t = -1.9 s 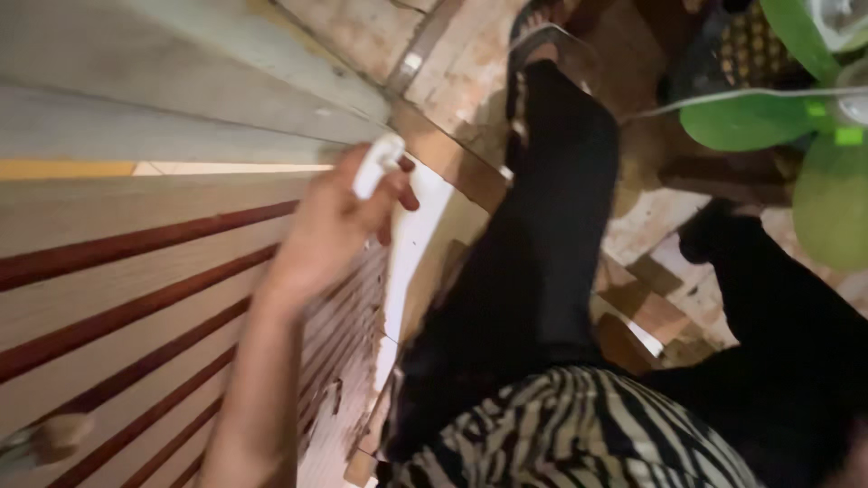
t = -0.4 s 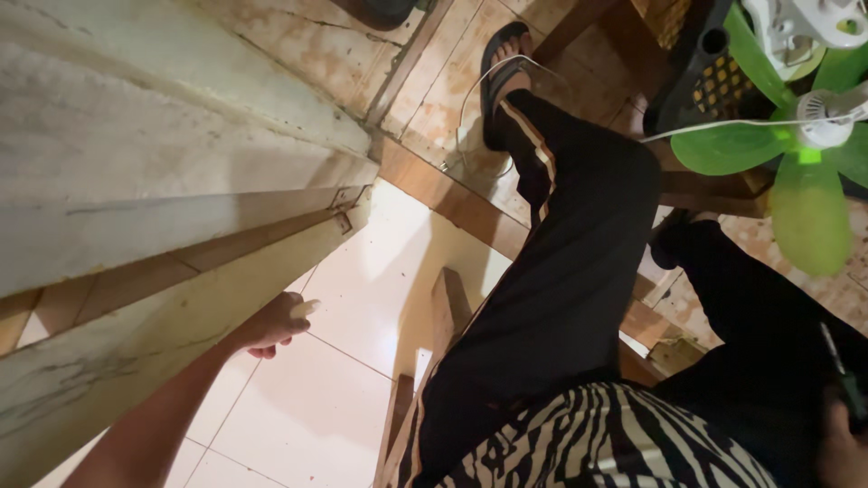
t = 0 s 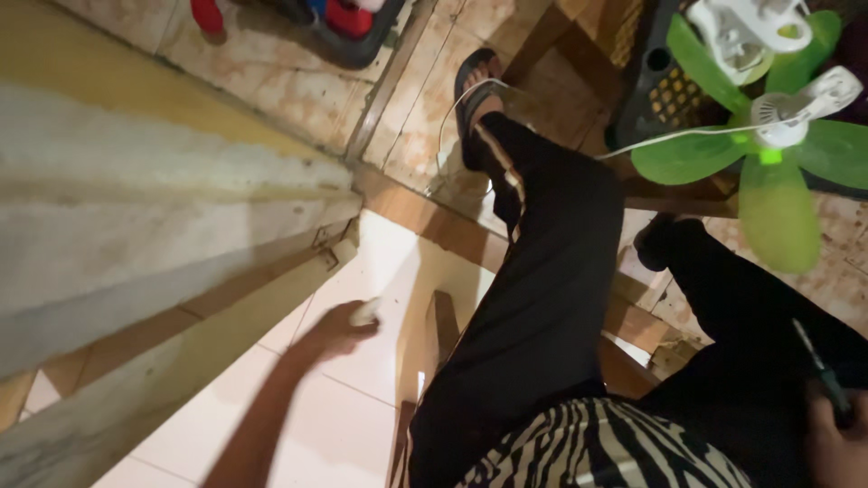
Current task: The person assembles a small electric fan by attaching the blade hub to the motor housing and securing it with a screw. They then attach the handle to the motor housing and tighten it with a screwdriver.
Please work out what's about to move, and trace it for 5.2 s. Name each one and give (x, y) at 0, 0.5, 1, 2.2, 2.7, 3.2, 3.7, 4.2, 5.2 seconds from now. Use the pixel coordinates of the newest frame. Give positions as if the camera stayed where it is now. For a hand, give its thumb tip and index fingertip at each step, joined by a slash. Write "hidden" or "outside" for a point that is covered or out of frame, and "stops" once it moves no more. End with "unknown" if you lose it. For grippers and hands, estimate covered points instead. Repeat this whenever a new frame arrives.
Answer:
white curved plastic fan handle: (364, 313) (454, 237) (459, 198) (598, 94) (613, 145) (535, 153) (545, 215) (530, 201) (575, 269)
green-handled screwdriver: (825, 375) (779, 392) (786, 384) hidden hidden (840, 428) (826, 456) (766, 369) (748, 352)
left hand: (380, 329)/(379, 318) (491, 244)/(476, 240) (518, 219)/(522, 196) (606, 91)/(600, 59) (607, 146)/(602, 105) (555, 153)/(545, 152) (570, 187)/(573, 186) (551, 140)/(560, 149) (763, 160)/(797, 171)
right hand: (818, 394)/(825, 403) (808, 421)/(822, 434) (825, 409)/(841, 429) unknown

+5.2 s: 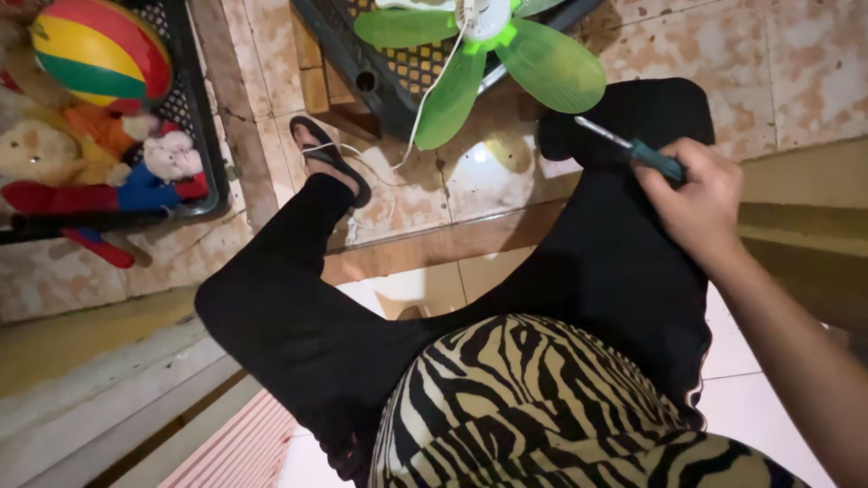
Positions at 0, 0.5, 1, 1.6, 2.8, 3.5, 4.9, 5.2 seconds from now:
white curved plastic fan handle: (293, 308) (241, 406) (367, 59) (372, 27) stops
green-handled screwdriver: (636, 150) (647, 143) (479, 38) outside stops
white fan power cord: (399, 165) (399, 165) (399, 165) (429, 197) (339, 89) (304, 150) (545, 218) (554, 220)
left hand: (135, 287)/(168, 265) (204, 211)/(233, 190) (353, 14)/(323, 4) (399, 193)/(399, 185) (227, 39)/(268, 51) (257, 177)/(242, 169) outside (47, 233)/(19, 250)
right hand: (641, 162)/(658, 171) (650, 162)/(668, 166) (480, 60)/(494, 48) (606, 151)/(604, 147) (271, 194)/(271, 194) (288, 152)/(281, 154) (463, 227)/(471, 243) (467, 229)/(474, 244)

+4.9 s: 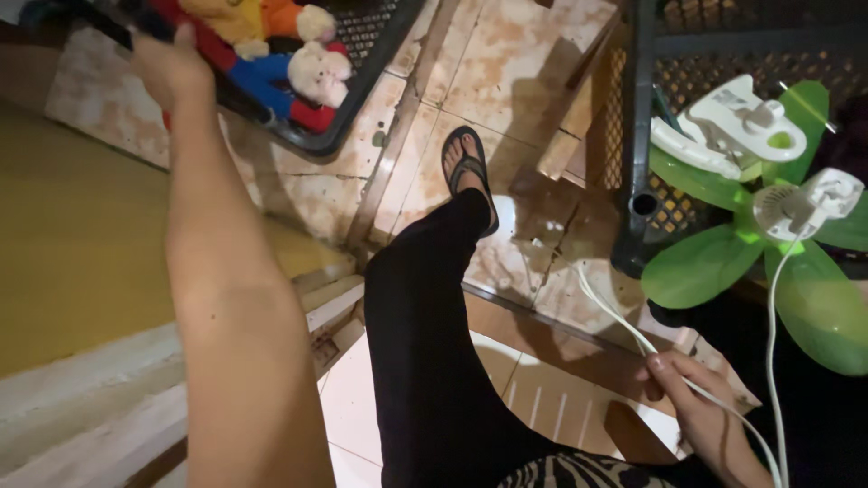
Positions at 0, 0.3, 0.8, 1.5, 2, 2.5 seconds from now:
white fan power cord: (705, 393) (710, 399) (713, 409) outside (668, 184) (638, 213)
black plastic lattice tray: (773, 108) (773, 108) (773, 108) outside outside (833, 129)
left hand: (188, 26)/(155, 26) (238, 77)/(199, 73) (415, 125)/(415, 132) (631, 162)/(609, 125) (627, 163)/(594, 120) (615, 130)/(587, 124)
right hand: (658, 363)/(647, 379) (657, 365)/(646, 379) (651, 368)/(633, 380) outside (790, 253)/(733, 240) (763, 288)/(753, 281)

